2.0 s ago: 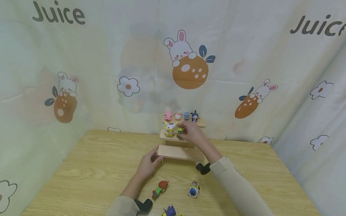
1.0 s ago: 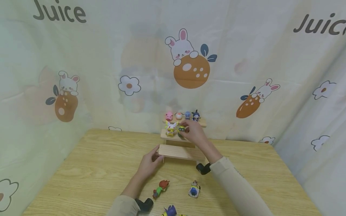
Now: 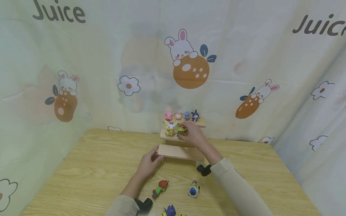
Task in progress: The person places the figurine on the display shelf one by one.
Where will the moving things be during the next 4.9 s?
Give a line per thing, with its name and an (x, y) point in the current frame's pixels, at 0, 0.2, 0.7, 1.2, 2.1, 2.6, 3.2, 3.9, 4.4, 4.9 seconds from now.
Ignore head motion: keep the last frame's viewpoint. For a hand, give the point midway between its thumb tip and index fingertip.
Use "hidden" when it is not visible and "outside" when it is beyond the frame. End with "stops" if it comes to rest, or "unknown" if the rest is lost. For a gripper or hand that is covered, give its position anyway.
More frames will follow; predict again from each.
white, yellow and blue figurine: (194, 190) (194, 190) (194, 190) (194, 190) (192, 185) (191, 181) (189, 180) (191, 177) (192, 172) (193, 166)
right hand: (184, 131) (185, 130) (198, 137) (195, 173) (194, 183) (194, 182) (193, 179) (194, 172) (195, 167) (197, 163)

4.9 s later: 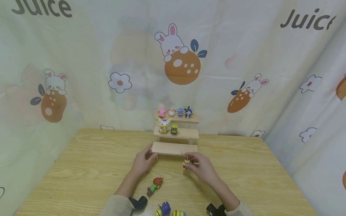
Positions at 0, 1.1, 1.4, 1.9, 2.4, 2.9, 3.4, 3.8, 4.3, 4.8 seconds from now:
white, yellow and blue figurine: (187, 162) (191, 139) (190, 131) (187, 130) stops
right hand: (191, 159) (197, 134) (195, 128) (192, 126) (191, 126) (190, 126) (190, 126) (189, 126) (189, 125) (195, 122)

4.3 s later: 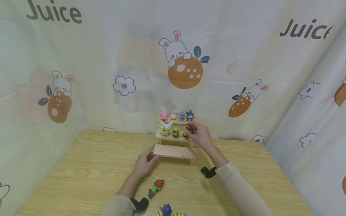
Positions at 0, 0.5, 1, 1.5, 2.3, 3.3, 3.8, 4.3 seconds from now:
yellow minion figurine in blue overalls: (180, 214) (180, 214) (180, 214) (180, 214) (180, 214) outside (185, 191) (188, 175)
right hand: (191, 128) (197, 125) (171, 160) (163, 181) (180, 198) outside (189, 189) (190, 173)

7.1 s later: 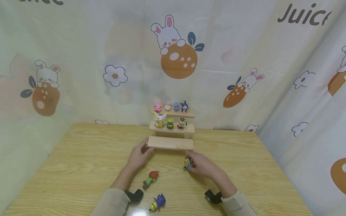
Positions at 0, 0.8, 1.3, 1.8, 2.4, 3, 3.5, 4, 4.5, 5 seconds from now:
yellow minion figurine in blue overalls: (189, 163) (189, 162) (187, 164) (187, 160) (190, 145) (195, 127) (193, 123) stops
right hand: (191, 162) (193, 162) (189, 162) (190, 159) (194, 143) (199, 126) (197, 122) stops

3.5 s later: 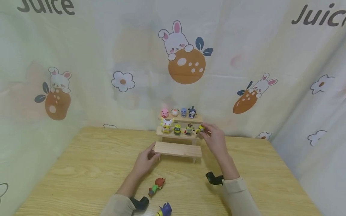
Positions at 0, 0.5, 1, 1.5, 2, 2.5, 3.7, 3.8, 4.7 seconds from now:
minion figurine with dark blue cape: (165, 211) (165, 211) (165, 211) (165, 211) (165, 211) (165, 211) (175, 193) (178, 187) (181, 175)
right hand: (205, 128) (204, 129) (203, 129) (203, 129) (208, 127) (184, 154) (179, 193) (181, 187) (184, 177)

